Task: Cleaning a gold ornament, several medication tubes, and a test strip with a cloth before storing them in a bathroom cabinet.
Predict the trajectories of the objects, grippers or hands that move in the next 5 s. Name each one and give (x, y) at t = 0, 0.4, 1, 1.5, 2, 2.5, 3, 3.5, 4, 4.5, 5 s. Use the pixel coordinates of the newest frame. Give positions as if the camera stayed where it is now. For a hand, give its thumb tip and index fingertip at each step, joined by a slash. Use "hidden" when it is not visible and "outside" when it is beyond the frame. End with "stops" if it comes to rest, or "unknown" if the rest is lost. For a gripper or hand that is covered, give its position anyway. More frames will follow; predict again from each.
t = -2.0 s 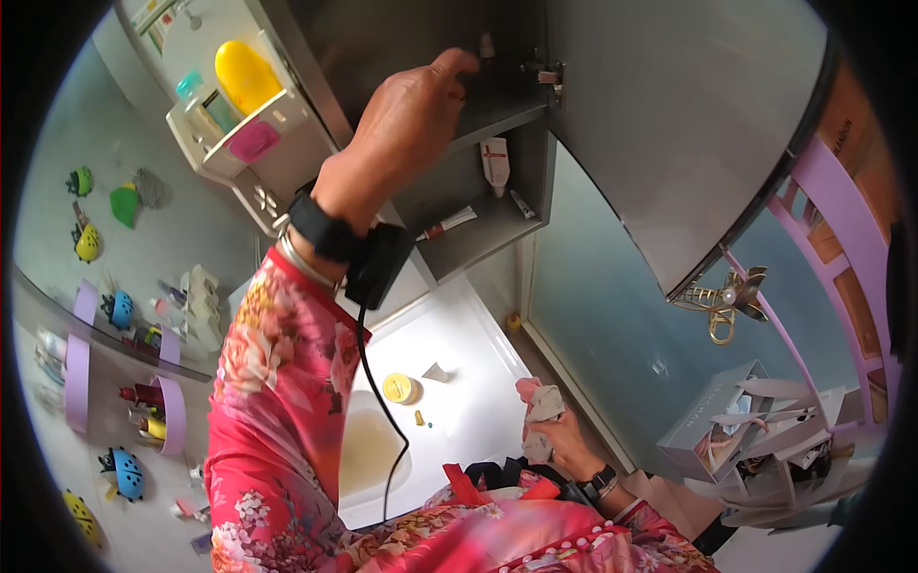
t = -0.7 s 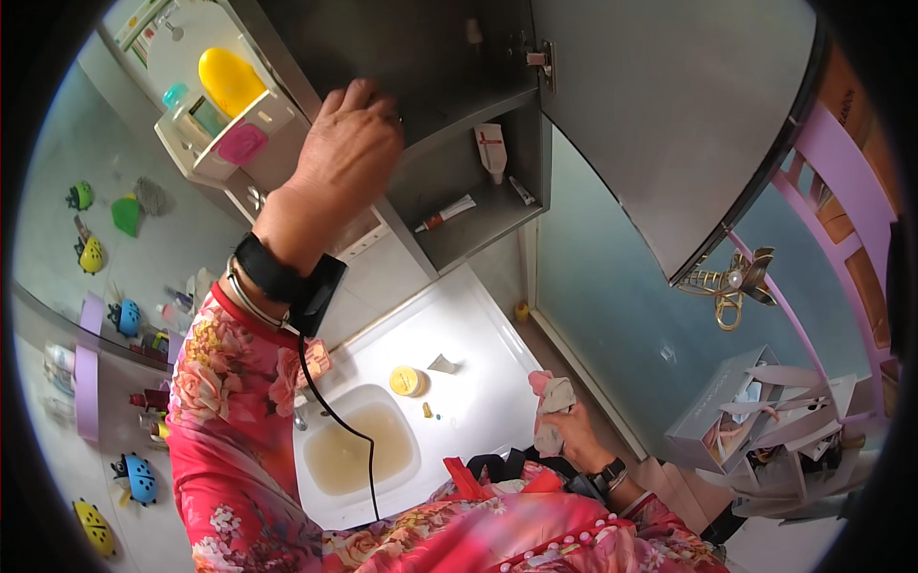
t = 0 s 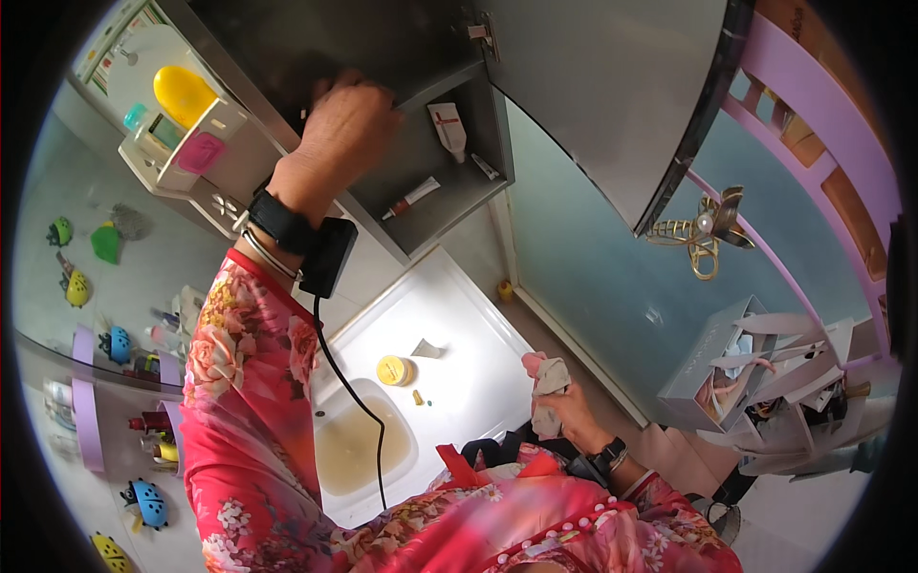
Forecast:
pink and grey cloth: (546, 387) (530, 384) (556, 415) (578, 417) (561, 412) (567, 414) (565, 409) (563, 407) (435, 371) (432, 352) (430, 360)
plain white tube: (427, 350) (427, 350) (427, 350) (427, 350) (427, 350) (427, 350) (427, 350) (433, 346) (421, 355) (406, 367) (393, 352)
left hand: (391, 116)/(384, 100) (412, 119)/(419, 111) (692, 386)/(720, 394) (518, 306)/(531, 287) (406, 407)/(406, 409) (412, 397)/(411, 393) (417, 388)/(415, 383) (415, 341)/(420, 343) (434, 360)/(439, 345) (409, 363)/(415, 362) (397, 349)/(404, 341)
right hand: (534, 394)/(540, 365) (518, 393)/(524, 366) (543, 416)/(559, 385) (568, 420)/(576, 401) (552, 416)/(553, 402) (558, 421)/(561, 399) (555, 415)/(556, 393) (553, 414)/(554, 390) (445, 388)/(447, 337) (416, 355)/(418, 337) (417, 389)/(423, 352)

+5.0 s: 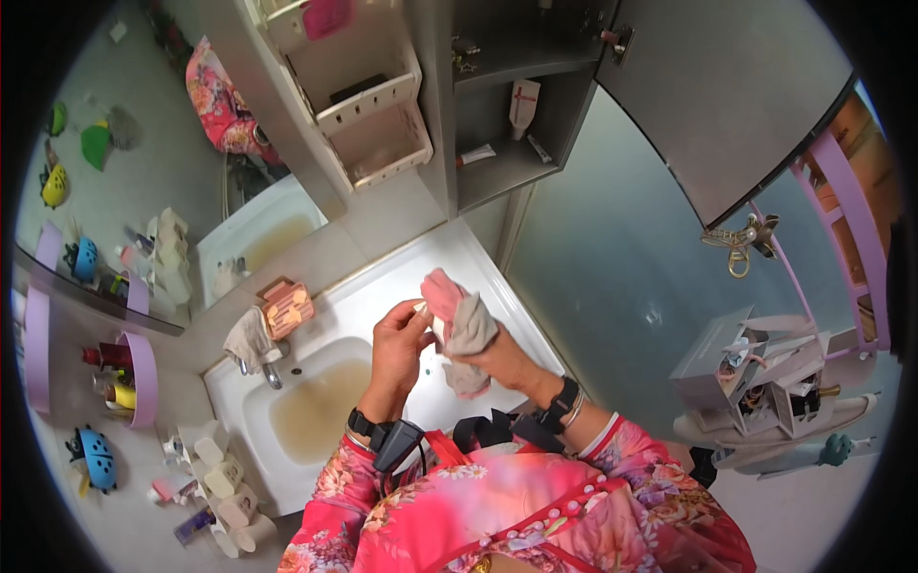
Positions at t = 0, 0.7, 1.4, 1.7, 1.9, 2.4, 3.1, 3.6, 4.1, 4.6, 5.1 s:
pink and grey cloth: (462, 324) (486, 328) (419, 367) (441, 342) (534, 296) (628, 311) (622, 310) (617, 314) (606, 319) (545, 339) (500, 334)
plain white tube: (426, 309) (457, 324) (448, 330) (470, 338) (502, 365) (520, 148) (491, 119) (494, 109) (507, 122) stops
left hand: (429, 307)/(435, 300) (441, 307)/(443, 313) (454, 326)/(467, 314) (481, 347)/(488, 335) (493, 345)/(500, 336) (513, 148)/(509, 139) (479, 120)/(471, 119) (483, 117)/(474, 120) (478, 137)/(462, 126) (480, 262)/(482, 254) (410, 184)/(403, 148)
right hand: (446, 352)/(452, 315) (478, 314)/(473, 303) (451, 316)/(454, 275) (463, 302)/(474, 257) (511, 281)/(528, 245) (566, 335)/(574, 311) (566, 345)/(573, 318) (565, 347)/(572, 325) (553, 351)/(559, 326) (538, 356)/(541, 328) (503, 356)/(503, 326)

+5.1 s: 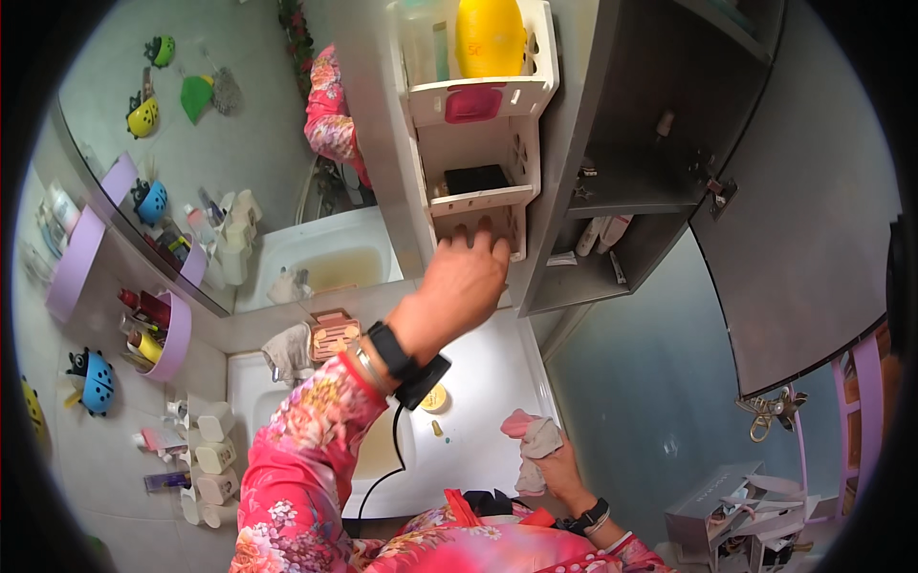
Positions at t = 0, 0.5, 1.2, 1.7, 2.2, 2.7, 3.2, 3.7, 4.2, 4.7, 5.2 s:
pink and grey cloth: (534, 444) (543, 440) (531, 444) (528, 451) (516, 446) (515, 464) stops
red test strip in clear wrapper: hidden hidden (463, 286) (457, 337) (462, 366) (462, 378) (490, 408) (494, 427) (495, 429) (491, 425) (501, 429)
left hand: (494, 275)/(497, 240) (491, 265)/(487, 241) (448, 297)/(452, 291) (442, 340)/(461, 345) (460, 379)/(461, 380) (467, 392)/(464, 391) (487, 423)/(482, 423) (482, 433)/(489, 438) (487, 440)/(488, 436) (492, 442)/(487, 435) (495, 445)/(493, 439)
right hand: (523, 448)/(532, 421) (527, 444)/(537, 419) (519, 448)/(528, 421) (520, 454)/(528, 434) (512, 458)/(524, 431) (522, 433)/(529, 417) (499, 405)/(494, 398) (506, 408)/(499, 416) (509, 411)/(496, 415) (503, 421)/(496, 413) (503, 420)/(502, 413)

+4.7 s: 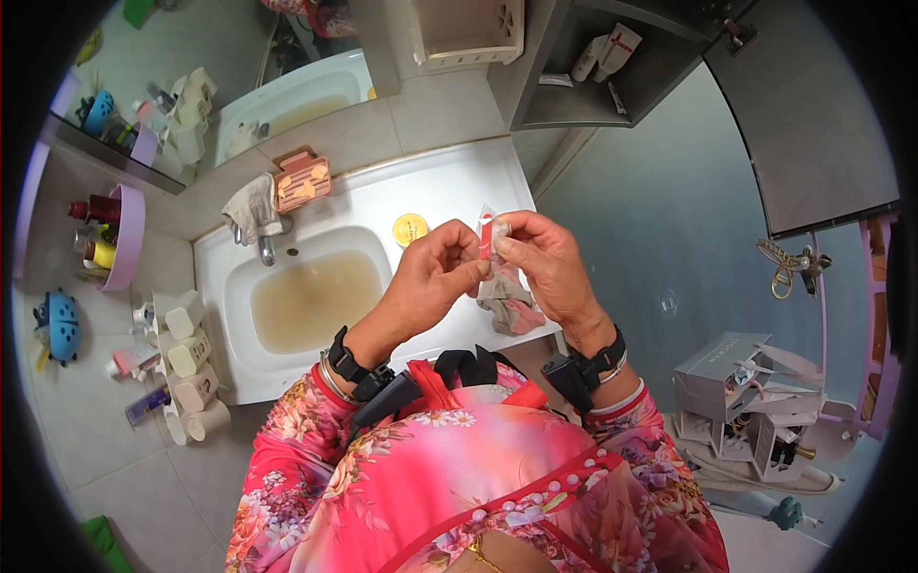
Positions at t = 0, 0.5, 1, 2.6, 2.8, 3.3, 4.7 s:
red test strip in clear wrapper: (486, 241) (497, 246) (506, 251) (484, 287) (480, 283) (474, 267) (446, 259)
left hand: (489, 262)/(481, 255) (493, 267)/(489, 261) (489, 275)/(495, 258) (472, 281)/(471, 282) (473, 278)/(472, 277) (461, 261)/(460, 265) (360, 230)/(365, 226)
right hand: (502, 233)/(491, 226) (501, 232)/(499, 226) (511, 234)/(517, 224) (496, 274)/(499, 264) (495, 267)/(499, 260) (490, 244)/(490, 239) (500, 315)/(496, 280)

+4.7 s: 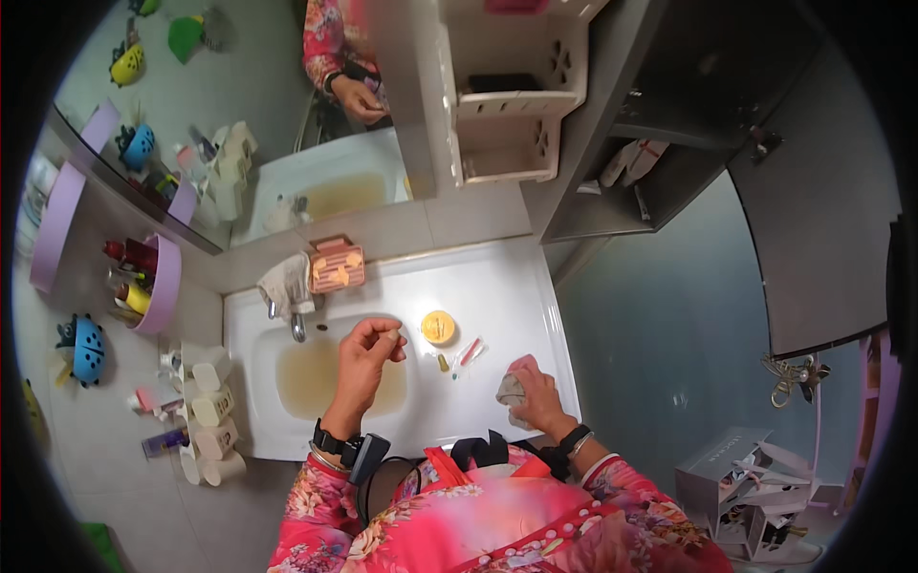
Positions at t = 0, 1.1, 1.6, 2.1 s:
left hand: (392, 329)/(397, 325) (537, 132)/(511, 93) (511, 106)/(494, 73) (495, 68)/(499, 61)

